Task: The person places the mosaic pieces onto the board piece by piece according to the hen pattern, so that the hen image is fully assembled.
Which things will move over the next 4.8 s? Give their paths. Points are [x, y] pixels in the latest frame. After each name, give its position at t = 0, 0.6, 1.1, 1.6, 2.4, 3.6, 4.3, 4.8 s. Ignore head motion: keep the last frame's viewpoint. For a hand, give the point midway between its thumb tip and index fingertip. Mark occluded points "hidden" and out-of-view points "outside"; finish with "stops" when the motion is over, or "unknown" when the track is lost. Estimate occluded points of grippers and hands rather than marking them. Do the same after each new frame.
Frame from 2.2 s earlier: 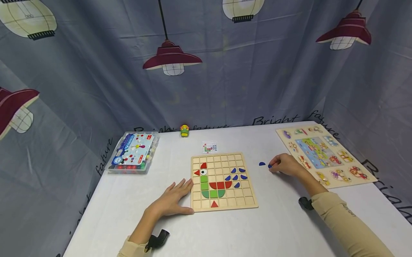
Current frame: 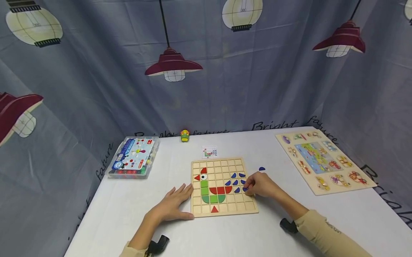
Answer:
blue semicircle mosaic piece: [261, 168] [261, 168] [262, 168] [262, 168] [258, 167] [254, 170] [249, 184] [247, 196]
right hand: [250, 193] [250, 193] [261, 181] [269, 176] [261, 170] [258, 172] [253, 188] [253, 201]

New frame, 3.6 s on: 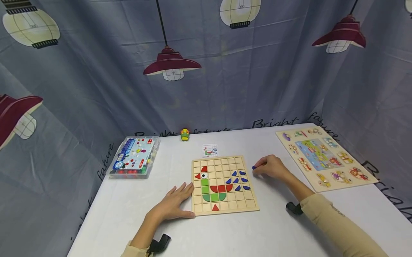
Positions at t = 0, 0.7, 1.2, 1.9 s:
blue semicircle mosaic piece: [254, 168] [249, 182] [248, 195] [248, 195]
right hand: [258, 170] [254, 186] [254, 199] [253, 199]

